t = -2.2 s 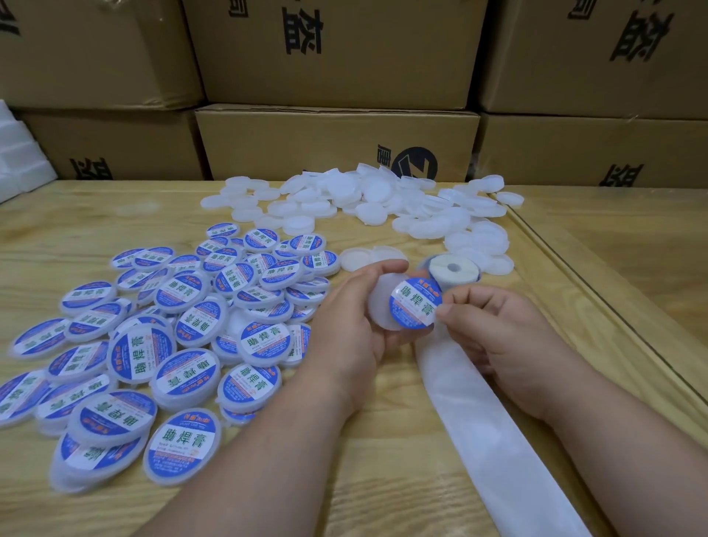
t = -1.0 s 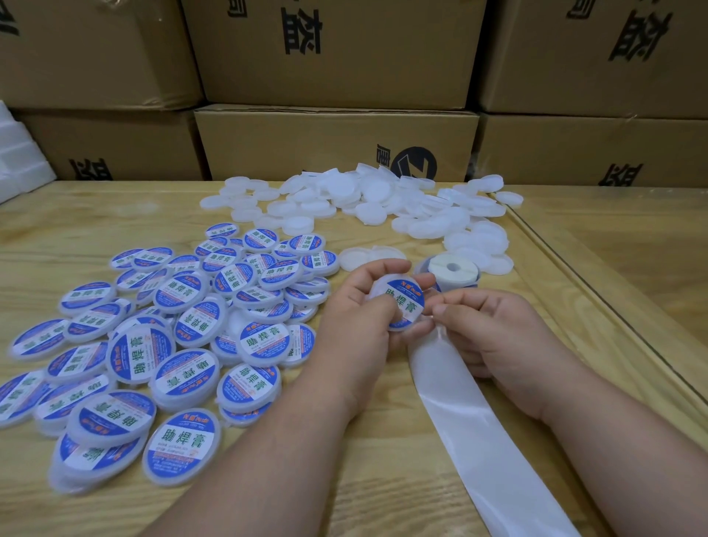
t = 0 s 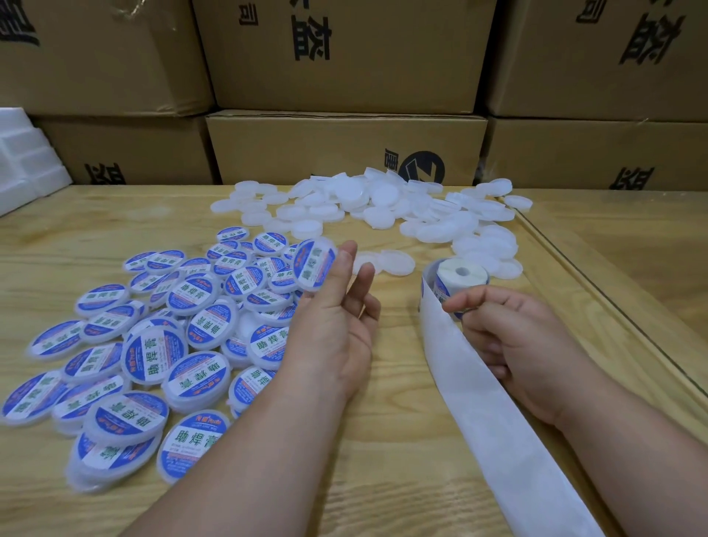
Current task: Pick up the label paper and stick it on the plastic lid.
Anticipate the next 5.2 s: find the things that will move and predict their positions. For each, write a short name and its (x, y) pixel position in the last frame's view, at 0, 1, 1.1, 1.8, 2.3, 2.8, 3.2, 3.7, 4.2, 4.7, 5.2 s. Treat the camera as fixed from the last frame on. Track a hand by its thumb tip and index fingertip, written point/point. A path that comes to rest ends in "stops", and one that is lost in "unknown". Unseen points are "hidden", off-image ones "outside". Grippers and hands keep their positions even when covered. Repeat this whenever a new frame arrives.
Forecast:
round translucent plastic lid: (313, 264) (274, 280) stops
round blue label: (313, 264) (274, 279) stops
round translucent plastic lid: (396, 262) (396, 262) (396, 262) (418, 278) (414, 306) (408, 305) (416, 312) (413, 309) (388, 294) (389, 295) (405, 312)
round blue label: hidden hidden hidden hidden hidden hidden hidden hidden (411, 292) (428, 296) (452, 271)
left hand: (355, 254)/(349, 249) (403, 315)/(432, 275) (398, 313)/(416, 266) (410, 291)/(409, 287) (417, 311)/(412, 322) (448, 290)/(419, 292) (452, 305)/(440, 281) (451, 305)/(438, 283) (401, 290)/(414, 274) (399, 299)/(424, 294) (395, 291)/(422, 267)
right hand: (467, 324)/(443, 312) (497, 312)/(478, 303) (492, 304)/(478, 304) (457, 285)/(463, 313) (459, 279)/(466, 318) (446, 324)/(446, 325) (446, 320)/(438, 322) (462, 324)/(434, 318) (470, 322)/(440, 308) (449, 307)/(447, 300) (472, 284)/(472, 288)

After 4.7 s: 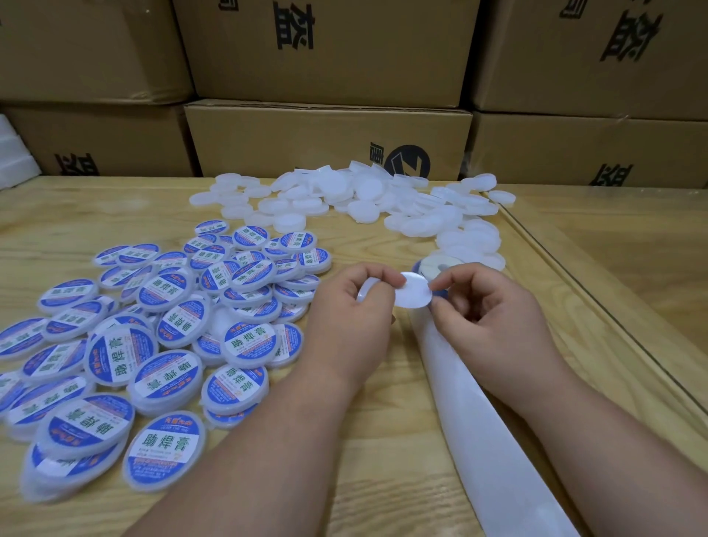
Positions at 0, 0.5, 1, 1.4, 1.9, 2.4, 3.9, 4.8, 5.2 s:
round translucent plastic lid: (370, 289) (385, 306) (380, 287) (387, 290) (388, 290) (363, 268) (246, 269) stops
round blue label: (410, 290) (435, 264) (400, 287) (391, 291) (391, 290) (364, 267) (246, 268) stops
round translucent plastic lid: hidden hidden hidden hidden hidden hidden (377, 297) (389, 297) (394, 301)
left hand: (381, 292)/(406, 287) (376, 285)/(402, 260) (363, 257)/(397, 255) (377, 272)/(397, 260) (385, 301)/(402, 263) (339, 230)/(373, 241) (388, 306)/(385, 280) (417, 288)/(394, 288) (413, 288)/(419, 293)
right hand: (431, 300)/(429, 293) (454, 278)/(454, 281) (444, 296)/(419, 302) (431, 302)/(406, 308) (437, 298)/(405, 306) (442, 290)/(413, 295) (426, 313)/(435, 327) (426, 303)/(434, 340) (414, 321)/(413, 327)

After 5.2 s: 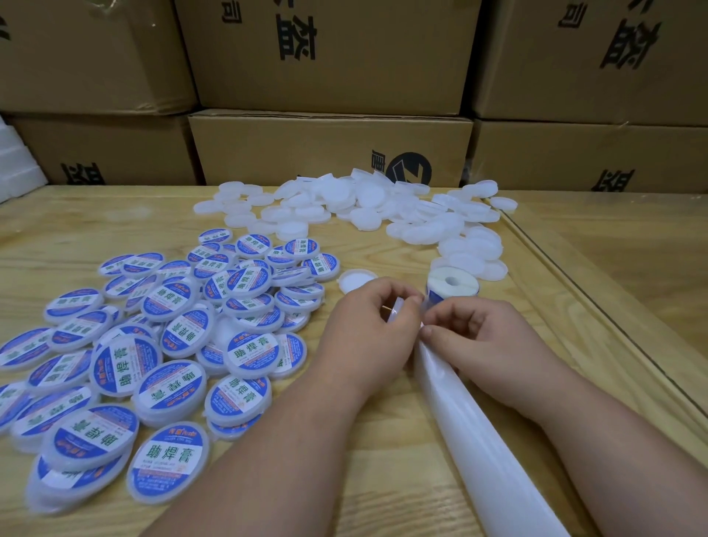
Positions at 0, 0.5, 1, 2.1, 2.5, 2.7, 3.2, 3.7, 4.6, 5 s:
round translucent plastic lid: (396, 310) (398, 311) (399, 313) (352, 291) (370, 296) (366, 293) (367, 293) (377, 310) (398, 302) (401, 304)
round blue label: hidden hidden hidden (391, 296) (410, 307) (409, 304) (409, 303) (441, 285) (404, 305) (403, 306)
left hand: (415, 297)/(421, 302) (420, 307)/(430, 304) (429, 311)/(431, 296) (364, 292)/(384, 277) (386, 300)/(410, 284) (382, 298)/(406, 281) (384, 299)/(409, 286) (367, 293)/(372, 274) (389, 304)/(419, 279) (390, 296)/(418, 280)
right hand: (417, 330)/(415, 336) (424, 329)/(423, 340) (425, 322)/(415, 326) (464, 329)/(444, 309) (430, 311)/(430, 304) (434, 317)/(429, 308) (432, 312)/(434, 310) (464, 305)/(468, 310) (425, 307)/(426, 323) (425, 308)/(424, 325)

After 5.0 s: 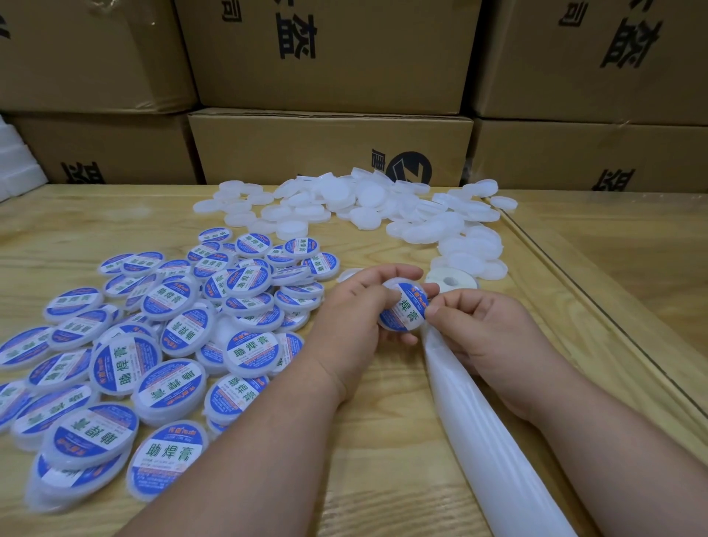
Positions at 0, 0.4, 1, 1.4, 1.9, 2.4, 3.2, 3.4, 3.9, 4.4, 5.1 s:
label roll with backing strip: (450, 283) (450, 283) (450, 283) (450, 283) (450, 283) (450, 296) (506, 292) (508, 291) (511, 298) (521, 305) (513, 302)
round translucent plastic lid: (400, 303) (378, 289) (367, 273) (351, 263) (217, 280) stops
round blue label: (403, 306) (379, 288) (367, 272) (351, 262) (217, 278) stops
handful of translucent plastic lids: hidden hidden (456, 241) (456, 241) (456, 241) (456, 241) (464, 241) (469, 246) (461, 282) (449, 310) (437, 306)
round translucent plastic lid: hidden hidden hidden hidden hidden hidden hidden hidden hidden (442, 374) (398, 313)
left hand: (389, 296)/(417, 279) (388, 297)/(392, 262) (362, 241)/(378, 266) (382, 254)/(388, 261) (290, 248)/(326, 260) (412, 315)/(435, 281) (501, 260)/(470, 218) (506, 265)/(476, 236) (466, 303)/(458, 284) (480, 396)/(448, 328) (403, 281)/(418, 302)
right hand: (425, 308)/(423, 324) (436, 301)/(417, 303) (437, 301)/(420, 303) (438, 301)/(421, 303) (440, 301)/(423, 304) (496, 284)/(486, 277) (492, 288)/(491, 272) (492, 286)/(492, 269) (486, 290)/(492, 270) (463, 310)/(522, 362) (450, 331)/(444, 337)

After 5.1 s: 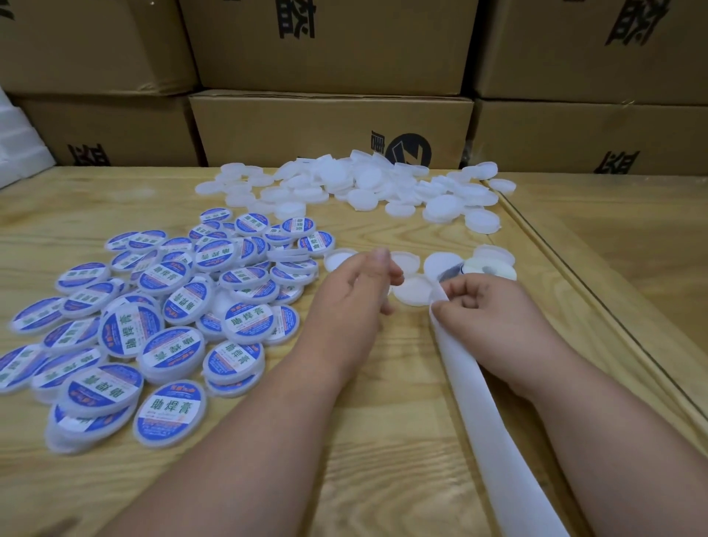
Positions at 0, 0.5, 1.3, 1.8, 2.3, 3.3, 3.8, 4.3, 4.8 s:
label roll with backing strip: (488, 273) (471, 269) (460, 267) (456, 266) (456, 266) (456, 266) (456, 266) (460, 266) (462, 265)
round translucent plastic lid: (383, 286) (381, 287) (346, 273) (349, 275) (357, 278) (375, 282) (378, 283) (350, 264) (308, 246)
round blue label: hidden hidden (385, 279) (392, 282) (406, 261) (383, 288) (383, 285) (352, 264) (309, 245)
left hand: (387, 255)/(403, 276) (432, 296)/(417, 280) (374, 277)/(387, 256) (387, 273)/(401, 267) (351, 260)/(379, 245) (388, 284)/(415, 260) (395, 281)/(417, 263) (385, 271)/(391, 241) (327, 230)/(347, 233)
right hand: (434, 305)/(428, 310) (429, 312)/(403, 302) (458, 309)/(434, 278) (427, 286)/(426, 277) (438, 280)/(444, 289) (418, 297)/(408, 311) (416, 296)/(415, 316) (418, 274)/(452, 313) (429, 271)/(439, 292)

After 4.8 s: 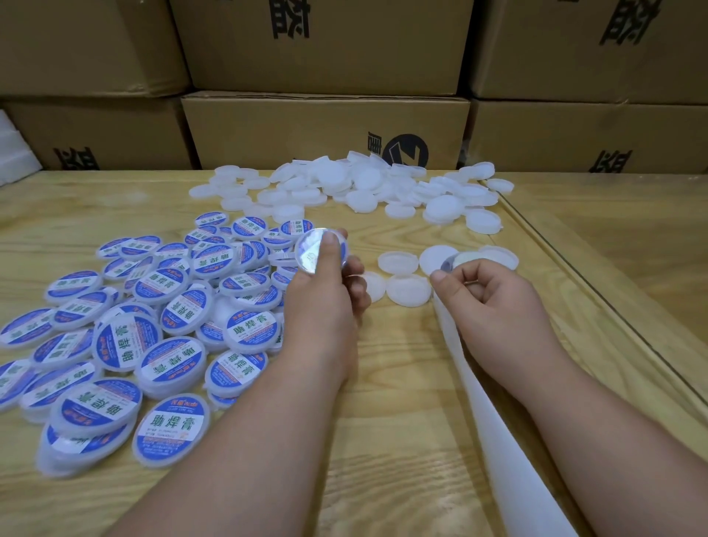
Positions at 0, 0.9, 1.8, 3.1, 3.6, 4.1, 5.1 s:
round translucent plastic lid: (321, 251) (307, 301) stops
round blue label: (321, 250) (307, 299) stops
round translucent plastic lid: (370, 287) (369, 284) (375, 272) (400, 292) (371, 278) (368, 276) (383, 278)
left hand: (331, 233)/(352, 236) (398, 303)/(384, 287) (384, 262)/(391, 243) (435, 290)/(424, 274) (382, 279)/(402, 265) (387, 277)/(405, 262) (360, 245)/(395, 244)
right hand: (438, 273)/(448, 295) (431, 278)/(444, 304) (444, 304)/(433, 301) (429, 305)/(429, 311) (462, 306)/(452, 290) (437, 290)/(433, 281) (429, 287)/(456, 303)

